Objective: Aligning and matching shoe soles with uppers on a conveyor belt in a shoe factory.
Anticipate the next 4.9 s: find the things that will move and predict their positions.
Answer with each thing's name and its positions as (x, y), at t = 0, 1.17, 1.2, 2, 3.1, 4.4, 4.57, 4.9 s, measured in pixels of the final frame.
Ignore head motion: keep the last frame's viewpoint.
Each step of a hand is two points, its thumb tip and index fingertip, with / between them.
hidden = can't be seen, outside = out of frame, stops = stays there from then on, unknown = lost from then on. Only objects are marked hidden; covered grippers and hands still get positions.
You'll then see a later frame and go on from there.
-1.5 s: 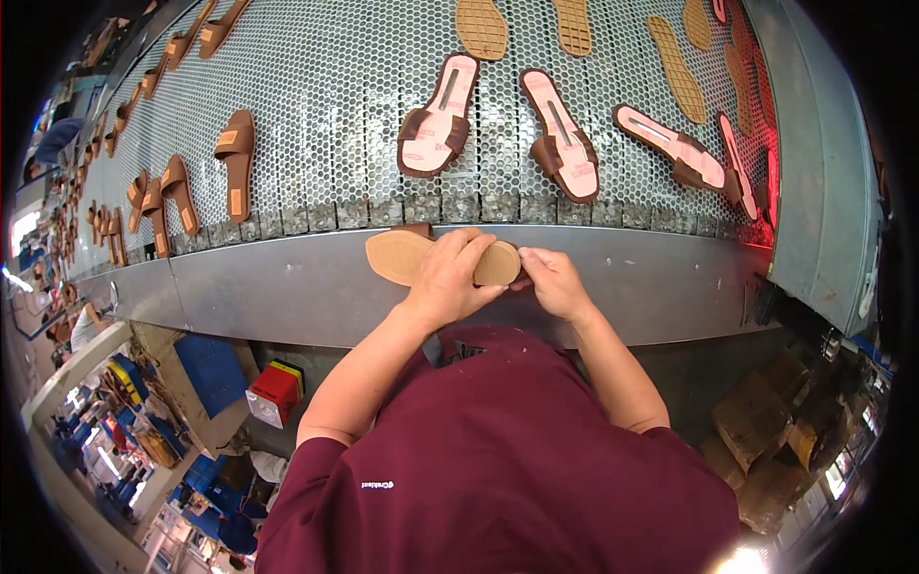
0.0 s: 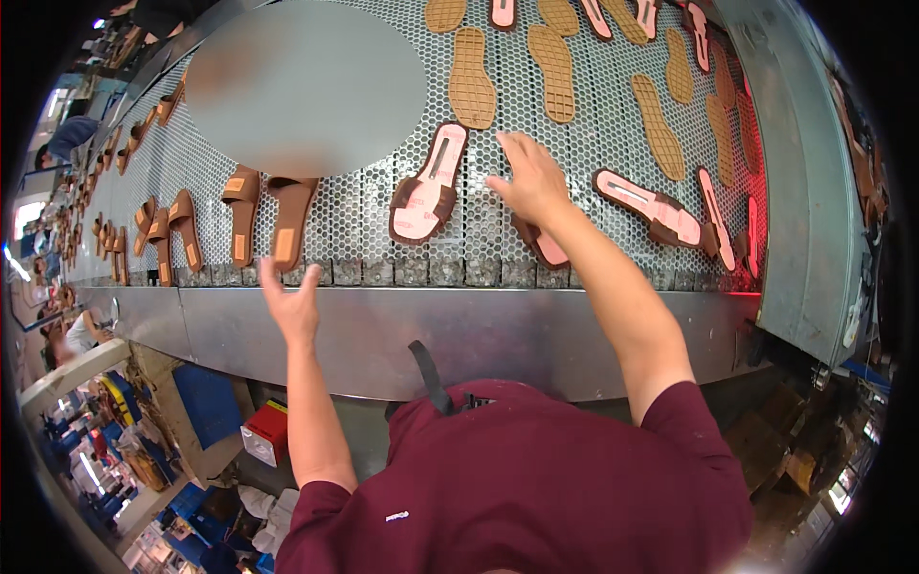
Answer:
pink and brown sandal upper: (428, 182) (459, 299) (469, 302) (492, 262) (520, 279) (506, 293) (508, 292) (500, 286)
tan rubber sole: (471, 79) (569, 308) (563, 309) (508, 315) (520, 316) (534, 318) stops
left hand: (311, 265)/(278, 258) (442, 264)/(435, 254) (450, 271)/(443, 262) (503, 290)/(491, 263) (498, 284)/(499, 274) (590, 338)/(593, 296) (592, 333)/(598, 297) (582, 336)/(591, 301)
right hand: (492, 179)/(502, 133) (587, 288)/(567, 275) (575, 312)/(553, 295) (516, 329)/(514, 324) (551, 337)/(550, 328) (606, 305)/(586, 316) (598, 316)/(588, 319) (593, 331)/(588, 307)

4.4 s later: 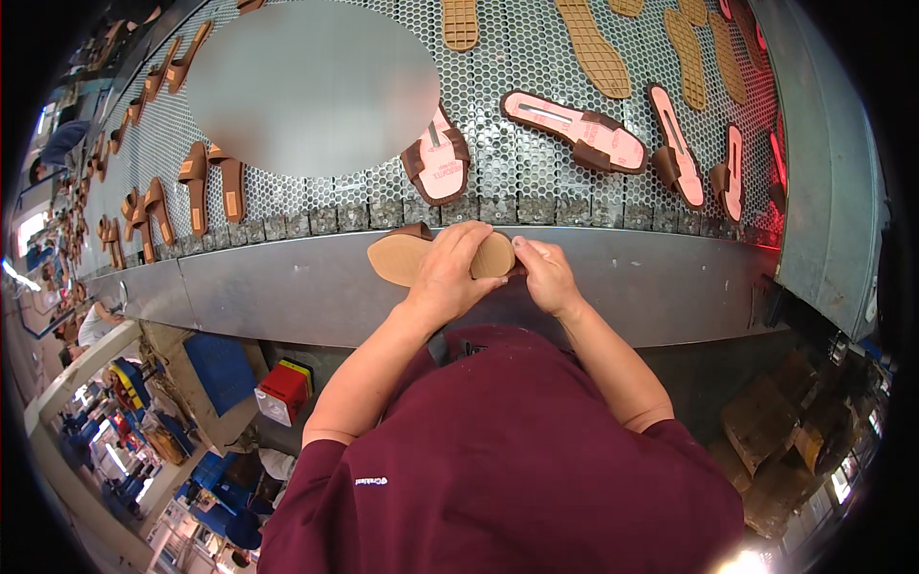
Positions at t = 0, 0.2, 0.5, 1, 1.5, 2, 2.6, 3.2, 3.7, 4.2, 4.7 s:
pink and brown sandal upper: (414, 232) (417, 231) (406, 226) (277, 159) stops
pink and brown sandal upper: (438, 155) (438, 155) (438, 155) (438, 155) (418, 130) (452, 207) (488, 195) (541, 212) (506, 219) (504, 226) (518, 226)
tan rubber sole: (459, 23) (459, 23) (459, 23) (459, 23) (480, 22) (554, 171) (519, 250) (528, 252) (528, 249) (523, 255) (538, 252)
left hand: (498, 278)/(490, 228) (500, 273)/(494, 229) (479, 276)/(471, 234) (322, 229)/(309, 231) (405, 179)/(408, 175) (427, 179)/(424, 171) (511, 222)/(497, 201) (521, 219)/(513, 210) (496, 240)/(461, 221) (582, 272)/(578, 225) (594, 275)/(587, 226)
right hand: (516, 240)/(494, 254) (503, 252)/(496, 256) (486, 270)/(487, 242) (472, 73)/(489, 29) (465, 35)/(484, 16) (560, 196)/(544, 182) (526, 270)/(519, 264) (534, 268)/(528, 265) (589, 248)/(587, 235) (596, 239)/(579, 244) (608, 243)/(587, 254)

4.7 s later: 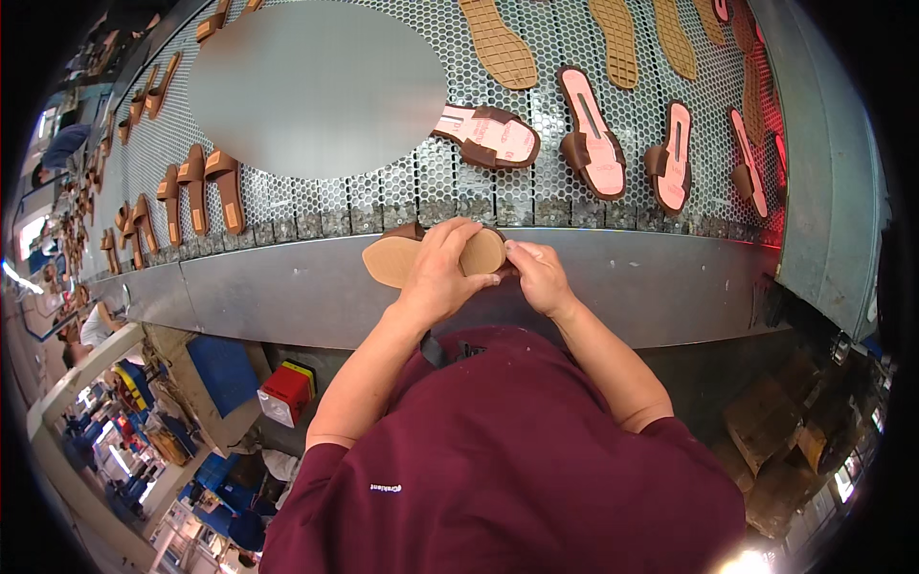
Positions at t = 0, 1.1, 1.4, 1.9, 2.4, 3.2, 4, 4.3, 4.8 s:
pink and brown sandal upper: (408, 232) (292, 169) stops
pink and brown sandal upper: (481, 135) (481, 135) (481, 135) (440, 123) (462, 197) (517, 192) (562, 209) (544, 215) (521, 245)
tan rubber sole: (498, 42) (498, 42) (504, 72) (680, 80) (591, 240) (536, 251) (552, 254) (545, 255) (544, 271)
left hand: (493, 278)/(478, 227) (324, 243)/(309, 250) (503, 192)/(517, 200) (404, 191)/(400, 184) (399, 166)/(407, 159) (526, 220)/(512, 194) (536, 213)/(531, 207) (504, 218)/(507, 212) (604, 283)/(602, 237)
right hand: (509, 244)/(488, 256) (514, 103)/(527, 55) (521, 89)/(515, 63) (729, 46)/(715, 54) (582, 266)/(562, 258) (542, 271)/(536, 264) (553, 272)/(547, 266) (577, 276)/(576, 267) (601, 254)/(599, 239)

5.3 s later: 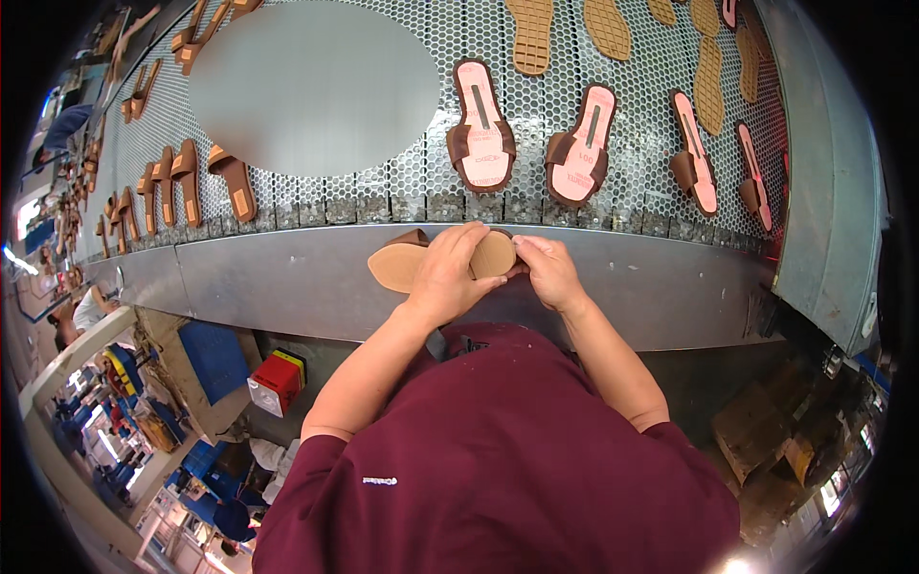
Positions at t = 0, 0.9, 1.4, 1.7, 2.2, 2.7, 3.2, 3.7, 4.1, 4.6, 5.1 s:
pink and brown sandal upper: (411, 238) (381, 191) (342, 126) stops
tan rubber sole: (434, 261) (364, 182) hidden hidden hidden hidden hidden hidden hidden hidden hidden
pink and brown sandal upper: (481, 125) (481, 125) (481, 125) (455, 117) (494, 228) (497, 205) (543, 214) (550, 220) (539, 233) (536, 232) (552, 235)
tan rubber sole: (530, 32) (530, 32) (530, 32) (531, 24) (564, 206) (523, 256) (524, 259) (532, 262) (548, 268) (549, 263) (553, 263)
left hand: (497, 279)/(487, 228) (419, 231)/(381, 204) (479, 209)/(474, 201) (422, 168)/(432, 167) (461, 189)/(465, 186) (512, 226)/(499, 198) (518, 222)/(508, 208) (520, 224)/(517, 219) (516, 253)/(488, 224) (603, 281)/(608, 240) (606, 280)/(611, 242)
right hand: (518, 236)/(498, 248) (510, 213)/(530, 159) (504, 51)/(540, 29) (534, 40)/(547, 28) (563, 231)/(552, 217) (526, 278)/(520, 270) (530, 278)/(523, 271) (536, 282)/(529, 275) (600, 265)/(597, 248) (612, 246)/(603, 243) (618, 253)/(600, 266)

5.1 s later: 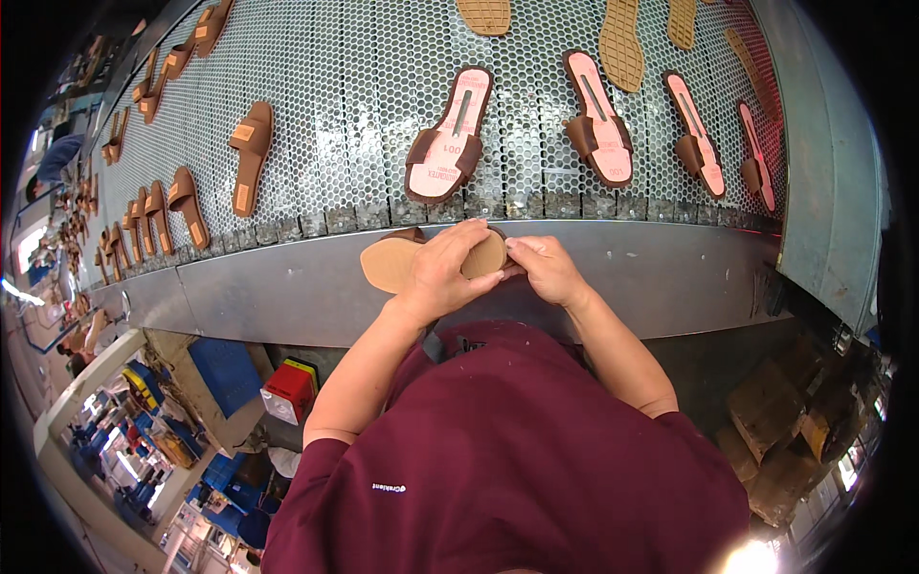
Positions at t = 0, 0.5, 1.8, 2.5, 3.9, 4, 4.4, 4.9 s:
pink and brown sandal upper: (406, 235) (420, 245) (486, 256) (302, 182) stops
tan rubber sole: (427, 261) (444, 266) (489, 270) hidden hidden hidden hidden hidden
pink and brown sandal upper: (449, 135) (449, 135) (449, 135) (449, 135) (506, 232) (511, 230) (491, 210) (515, 192)
tan rubber sole: (484, 14) (484, 14) (484, 14) (484, 14) (586, 235) (581, 241) (543, 246) (540, 251)
left hand: (494, 273)/(485, 231) (506, 277)/(498, 235) (486, 287)/(477, 257) (367, 162)/(339, 160) (489, 197)/(492, 186) (493, 197)/(496, 185) (490, 196)/(500, 185) (527, 223)/(513, 193)
right hand: (510, 241)/(494, 258) (510, 257)/(504, 264) (515, 272)/(508, 238) (492, 53)/(484, 12) (586, 254)/(573, 246) (580, 257)/(570, 249) (547, 260)/(536, 254) (543, 264)/(532, 261)

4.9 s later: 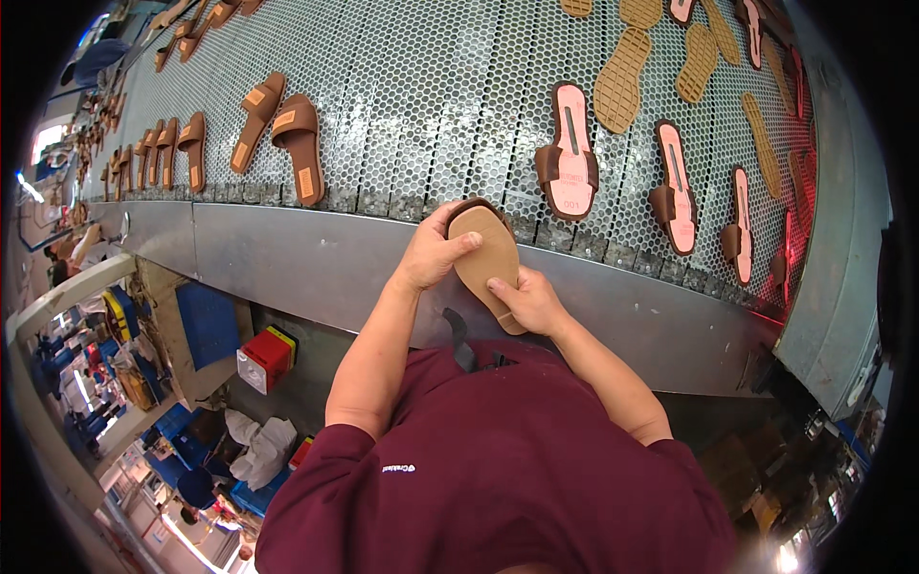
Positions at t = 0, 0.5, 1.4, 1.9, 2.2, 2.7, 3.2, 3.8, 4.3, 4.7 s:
pink and brown sandal upper: (480, 204) (513, 223) (501, 250) (511, 236) (517, 238) (521, 240) (495, 219) (386, 88) stops
tan rubber sole: (488, 265) (498, 269) (503, 282) (531, 271) (538, 272) (550, 275) (512, 250) hidden hidden hidden
pink and brown sandal upper: (569, 151) (569, 151) (569, 151) (569, 151) (569, 151) (569, 151) (569, 151) (553, 130) (510, 130) (588, 256)
tan rubber sole: (620, 80) (620, 80) (620, 80) (620, 80) (620, 80) (620, 80) (620, 80) (620, 80) (710, 123) (654, 295)
left hand: (479, 234)/(477, 204) (488, 231)/(493, 216) (546, 320)/(564, 272) (568, 307)/(580, 264) (570, 306)/(580, 261) (582, 309)/(594, 265) (546, 292)/(536, 237) (540, 200)/(534, 201) (438, 132)/(421, 100) (544, 212)/(535, 202)
right hand: (491, 281)/(484, 276) (499, 284)/(493, 282) (552, 294)/(552, 276) (605, 275)/(595, 268) (606, 276)/(582, 279) (594, 286)/(589, 282) (599, 274)/(603, 237) (596, 122)/(597, 82) (779, 110)/(768, 111) (655, 320)/(636, 297)

